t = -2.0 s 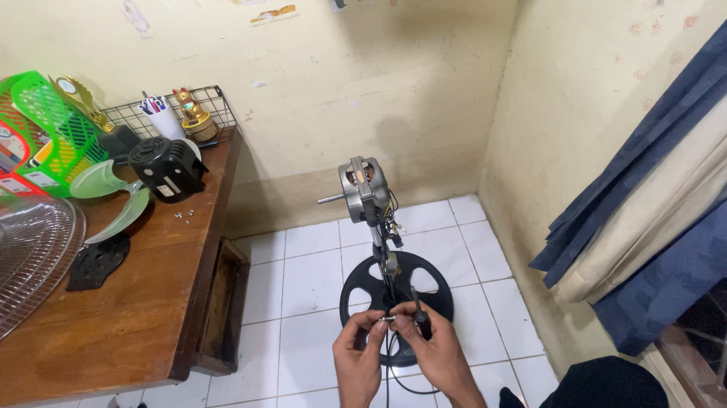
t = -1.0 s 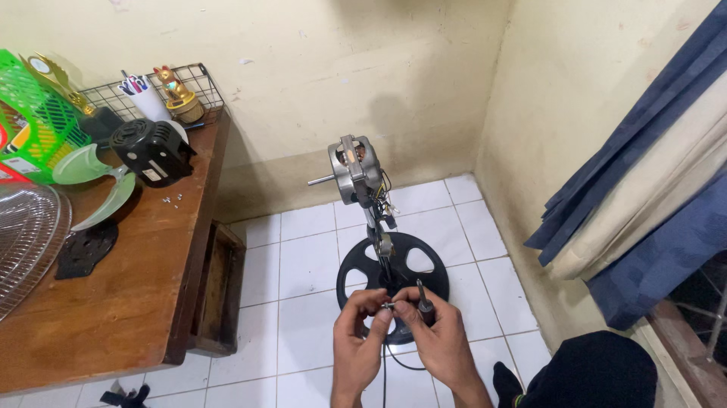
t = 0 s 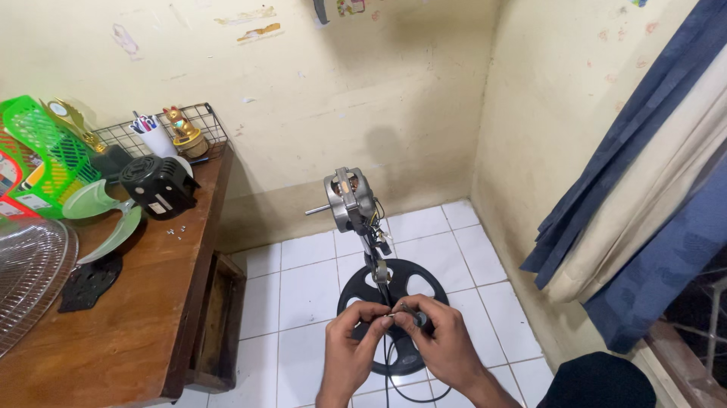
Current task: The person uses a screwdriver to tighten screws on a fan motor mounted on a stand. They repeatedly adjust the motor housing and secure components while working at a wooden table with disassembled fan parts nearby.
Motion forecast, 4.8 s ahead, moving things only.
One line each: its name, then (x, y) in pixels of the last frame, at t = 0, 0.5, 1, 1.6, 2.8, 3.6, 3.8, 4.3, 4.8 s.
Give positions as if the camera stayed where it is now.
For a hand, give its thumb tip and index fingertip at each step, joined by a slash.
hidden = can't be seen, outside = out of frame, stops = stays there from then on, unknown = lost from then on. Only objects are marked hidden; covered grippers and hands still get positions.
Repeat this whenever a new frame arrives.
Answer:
black-handled screwdriver: (421, 320) (419, 304) (414, 299) (410, 300) (424, 296) (408, 307) stops
left hand: (388, 318)/(384, 311) (392, 306)/(392, 312) (388, 303)/(388, 324) (382, 302)/(387, 303) (398, 310)/(398, 304) (381, 298)/(388, 312) (391, 314)/(392, 310) (383, 306)/(388, 318) (380, 303)/(385, 320)
right hand: (396, 317)/(398, 310) (398, 305)/(404, 320) (394, 299)/(406, 314) (390, 301)/(400, 315) (403, 299)/(408, 314) (390, 307)/(403, 323) stops

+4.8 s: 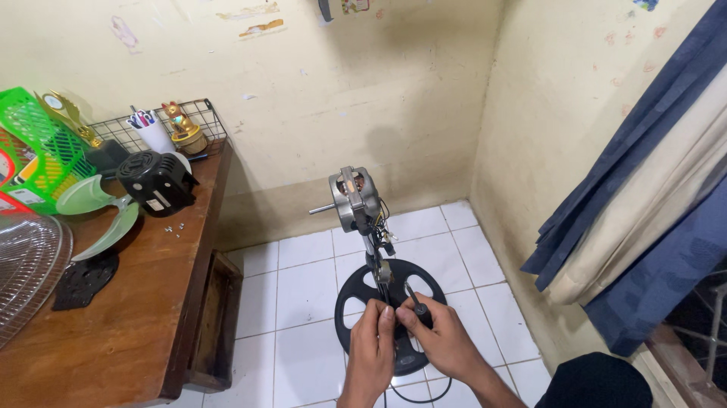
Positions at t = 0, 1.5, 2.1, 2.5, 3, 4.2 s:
black-handled screwdriver: (419, 308) (423, 303) (418, 305) (412, 313) (419, 315) (443, 304)
left hand: (387, 307)/(391, 324) (393, 313)/(393, 307) (387, 306)/(389, 312) (378, 301)/(390, 318) (385, 297)/(394, 319) (384, 313)/(386, 312)

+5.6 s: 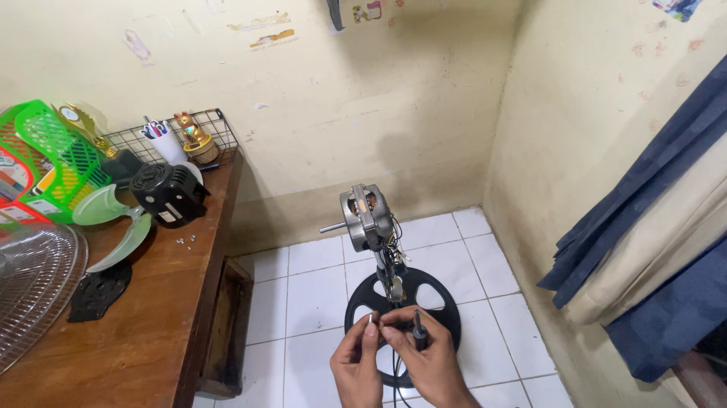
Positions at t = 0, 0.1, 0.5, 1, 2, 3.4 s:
black-handled screwdriver: (419, 331) (414, 337) (402, 353) (444, 326) (431, 243) (419, 240)
small silver bolt: (370, 320) (366, 317) (375, 317) (369, 303) hidden hidden
left hand: (372, 325)/(375, 313) (369, 325)/(372, 314) (373, 328)/(380, 317) (367, 310)/(367, 301) (360, 254)/(358, 250) (383, 267)/(348, 248)
right hand: (387, 330)/(384, 321) (385, 334)/(385, 324) (384, 337)/(386, 321) (412, 321)/(413, 316) (403, 246)/(401, 244) (393, 247)/(393, 242)

